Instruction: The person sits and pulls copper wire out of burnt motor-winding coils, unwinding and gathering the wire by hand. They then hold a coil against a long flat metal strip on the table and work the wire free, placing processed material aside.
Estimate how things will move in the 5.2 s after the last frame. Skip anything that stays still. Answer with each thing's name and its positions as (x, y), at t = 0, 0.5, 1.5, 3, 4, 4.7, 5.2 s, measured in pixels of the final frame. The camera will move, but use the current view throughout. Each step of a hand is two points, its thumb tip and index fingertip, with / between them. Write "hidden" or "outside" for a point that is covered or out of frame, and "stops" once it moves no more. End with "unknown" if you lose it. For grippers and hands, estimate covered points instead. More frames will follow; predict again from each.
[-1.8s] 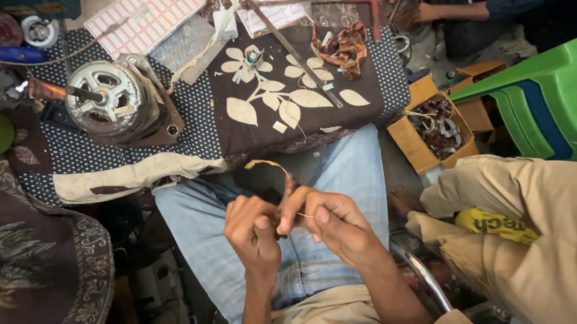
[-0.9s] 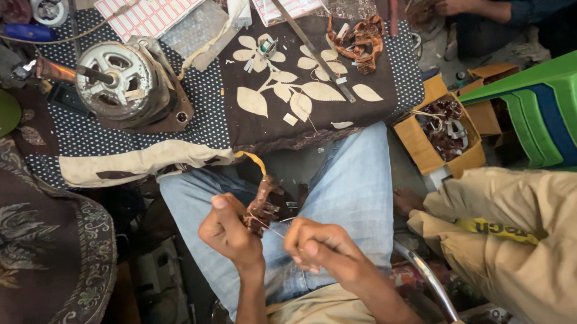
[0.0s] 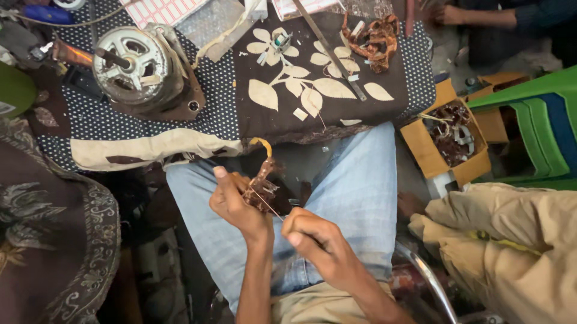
burnt copper coil with yellow sleeve: (260, 191) (299, 219) (247, 185) (267, 156) (244, 167) (250, 166) (275, 173)
small clump of copper winding with white insulation: hidden hidden hidden hidden (317, 121) outside outside
left hand: (218, 174)/(241, 203) (306, 243)/(284, 222) (222, 173)/(227, 195) (251, 138)/(261, 157) (203, 142)/(233, 163) (214, 137)/(242, 157) (246, 147)/(260, 163)
right hand: (289, 237)/(295, 247) (267, 148)/(293, 156) (316, 251)/(335, 259) (325, 141)/(324, 110) (334, 107)/(315, 105) (332, 69)/(328, 74) (288, 189)/(270, 165)

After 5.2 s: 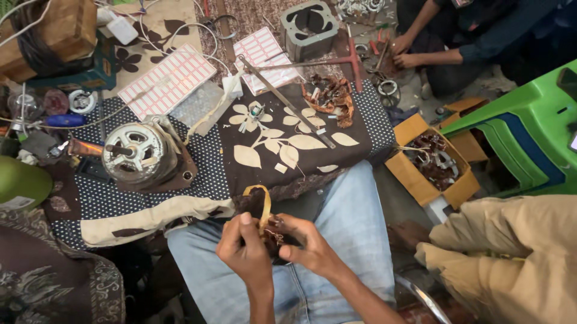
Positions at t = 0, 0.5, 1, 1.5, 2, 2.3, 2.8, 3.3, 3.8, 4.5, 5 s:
burnt copper coil with yellow sleeve: (270, 234) (287, 250) (280, 256) (272, 229) (263, 232) (263, 235) (246, 232) (230, 243) (251, 246) (251, 248) (257, 250)
left hand: (242, 215)/(256, 226) (264, 234)/(271, 249) (241, 247)/(265, 250) (252, 211)/(269, 224) (245, 216)/(253, 232) (247, 217)/(254, 235) (225, 220)/(236, 235) (208, 229)/(225, 236) (248, 246)/(245, 249) (234, 233)/(239, 252) (225, 234)/(246, 254)
right hand: (282, 247)/(265, 227) (307, 205)/(310, 226) (289, 204)/(290, 215) (312, 231)/(318, 243) (316, 290)/(324, 283) (330, 290)/(348, 291) (366, 301)/(375, 301) outside/(374, 263) (283, 270)/(284, 274) (285, 263)/(282, 278) (305, 254)/(306, 282)

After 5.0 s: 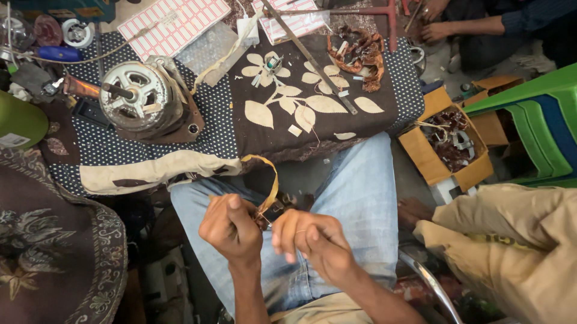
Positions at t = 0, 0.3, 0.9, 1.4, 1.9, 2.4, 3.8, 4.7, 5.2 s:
burnt copper coil with yellow sleeve: (265, 213) (206, 205) (273, 240) (248, 206) (221, 189) (282, 230) (246, 201) (258, 191) (252, 197)
left hand: (233, 194)/(253, 216) (166, 185)/(202, 202) (256, 234)/(261, 236) (188, 197)/(237, 209) (186, 173)/(217, 186) (298, 237)/(269, 228) (213, 192)/(231, 203) (229, 166)/(240, 192) (233, 164)/(239, 193)
right hand: (317, 223)/(313, 250) (302, 268)/(311, 286) (355, 94)/(362, 129) (286, 197)/(303, 215) (284, 276)/(311, 272) (339, 109)/(352, 142) (379, 162)/(379, 151) (298, 231)/(296, 245) (302, 189)/(304, 214)

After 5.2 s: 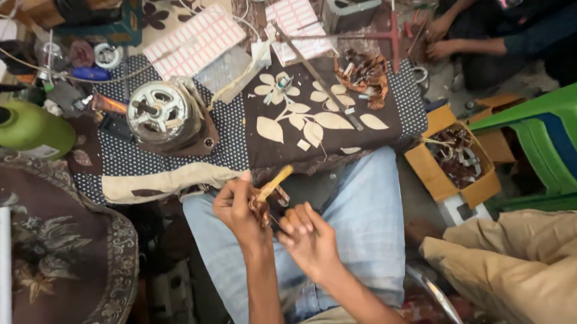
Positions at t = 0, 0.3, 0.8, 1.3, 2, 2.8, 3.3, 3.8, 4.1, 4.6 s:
burnt copper coil with yellow sleeve: (261, 207) (284, 228) (285, 220) (249, 199) (236, 204) (260, 205) (256, 208) (255, 193) (263, 191) (275, 225)
left hand: (243, 175)/(249, 203) (279, 187)/(271, 215) (272, 181)/(261, 205) (213, 179)/(229, 206) (200, 184)/(222, 209) (232, 185)/(245, 209) (224, 181)/(241, 208) (229, 173)/(243, 199) (244, 174)/(250, 196) (246, 197)/(256, 225)
right hand: (309, 201)/(311, 225) (318, 130)/(326, 155) (350, 185)/(349, 217) (293, 269)/(307, 288) (301, 251)/(312, 268) (310, 244)/(316, 258) (326, 228)/(324, 251) (301, 245)/(301, 263) (304, 230)/(307, 249) (286, 187)/(296, 205)

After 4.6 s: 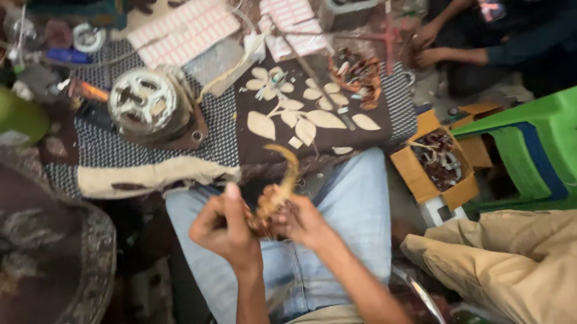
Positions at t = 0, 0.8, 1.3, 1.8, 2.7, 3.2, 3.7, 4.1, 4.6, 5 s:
burnt copper coil with yellow sleeve: (261, 221) (240, 210) (242, 204) (223, 198) (253, 221) (274, 225) (314, 223) (307, 229) (261, 215) (257, 214)
left hand: (233, 190)/(243, 219) (211, 177)/(223, 209) (213, 172)/(226, 204) (195, 171)/(210, 188) (227, 185)/(235, 211) (257, 186)/(253, 215) (307, 179)/(298, 205) (298, 195)/(286, 215) (228, 189)/(242, 214) (228, 181)/(244, 208)
right hand: (274, 182)/(283, 201) (317, 190)/(321, 211) (324, 232)/(329, 257) (281, 241)/(289, 264) (336, 200)/(338, 196) (307, 220)/(315, 186) (343, 219)/(327, 215) (336, 212)/(311, 216) (282, 240)/(281, 238) (330, 202)/(325, 225)

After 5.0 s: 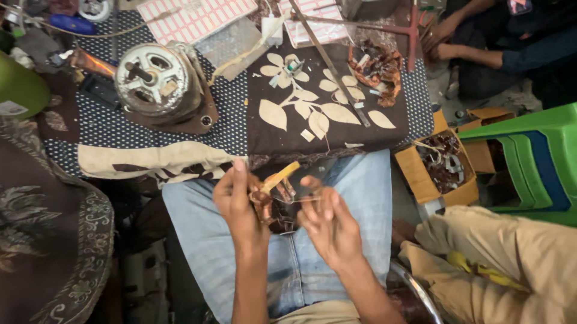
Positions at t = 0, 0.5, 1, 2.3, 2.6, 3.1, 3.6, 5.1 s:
burnt copper coil with yellow sleeve: (262, 200) (286, 229) (271, 195) (226, 191) (282, 201) (255, 179) (295, 226) (280, 214)
left hand: (234, 163)/(249, 192) (282, 175)/(283, 208) (260, 172)/(249, 197) (192, 172)/(211, 193) (277, 180)/(262, 206) (233, 147)/(243, 164) (284, 193)/(276, 218) (256, 185)/(256, 203)
right hand: (338, 193)/(331, 216) (330, 149)/(331, 170) (322, 234)/(329, 246) (295, 214)/(301, 238) (326, 158)/(334, 183) (259, 261)/(272, 266) (281, 112)/(305, 133) (322, 295)/(322, 306)

